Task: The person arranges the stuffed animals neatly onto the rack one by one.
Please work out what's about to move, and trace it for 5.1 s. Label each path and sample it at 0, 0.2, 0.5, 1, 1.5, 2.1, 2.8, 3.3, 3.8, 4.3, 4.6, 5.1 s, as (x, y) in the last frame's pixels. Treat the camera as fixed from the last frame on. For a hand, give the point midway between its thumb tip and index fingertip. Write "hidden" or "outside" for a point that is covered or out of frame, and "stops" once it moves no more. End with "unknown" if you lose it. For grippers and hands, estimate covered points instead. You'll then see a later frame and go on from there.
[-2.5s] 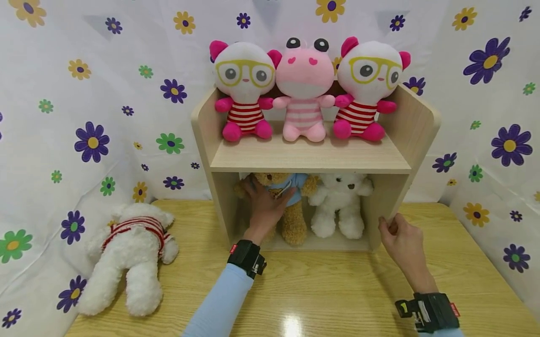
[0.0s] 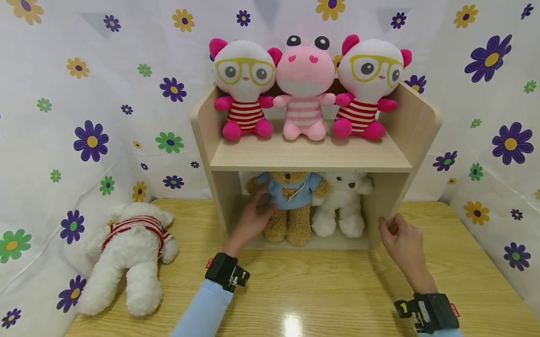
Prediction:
brown teddy bear in blue shirt: (288, 199) (289, 200) (290, 201) (293, 201) (294, 200) (293, 201) (297, 203) stops
left hand: (264, 192) (264, 202) (269, 204) (277, 204) (279, 204) (287, 208) (296, 208) (298, 211) (285, 229) (257, 246) (224, 251) (163, 240)

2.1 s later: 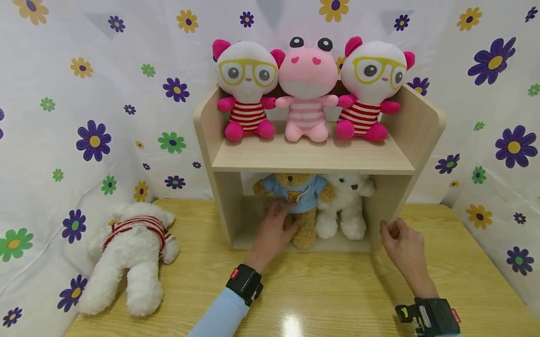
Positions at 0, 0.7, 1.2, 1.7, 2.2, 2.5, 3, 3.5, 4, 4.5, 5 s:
white teddy bear in red striped shirt: (132, 248) (132, 248) (132, 248) (132, 248) (132, 248) (132, 248) (132, 248) (132, 248) (136, 246) (145, 237) (163, 245)
left hand: (288, 209) (298, 210) (300, 213) (287, 231) (258, 247) (225, 252) (164, 240) (129, 241) (130, 250) (139, 241) (164, 251)

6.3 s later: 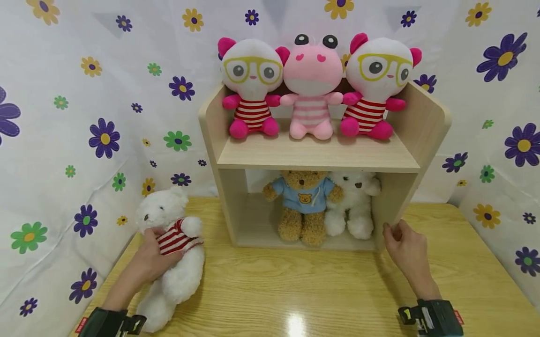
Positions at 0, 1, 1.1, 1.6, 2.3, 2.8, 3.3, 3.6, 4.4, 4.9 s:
white teddy bear in red striped shirt: (173, 249) (174, 250) (176, 251) (191, 255) (227, 257) (248, 233) (259, 221) (262, 218) (268, 212) (266, 205)
left hand: (170, 236) (170, 240) (170, 240) (185, 242) (221, 248) (244, 225) (256, 219) (260, 216) (262, 206) (260, 199)

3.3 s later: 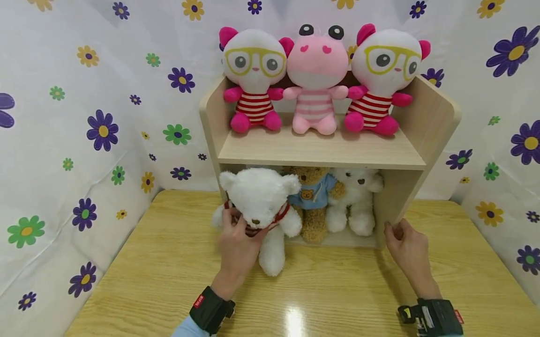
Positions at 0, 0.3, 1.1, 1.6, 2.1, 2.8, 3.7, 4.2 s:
white teddy bear in red striped shirt: (260, 217) (264, 215) (269, 209) (267, 201) (265, 197) stops
left hand: (257, 215) (261, 212) (263, 202) (261, 195) (261, 189) (271, 207) (276, 206) (272, 224)
right hand: (374, 226) (374, 226) (373, 227) (374, 228) (373, 229) (374, 220) (375, 212) (374, 213)

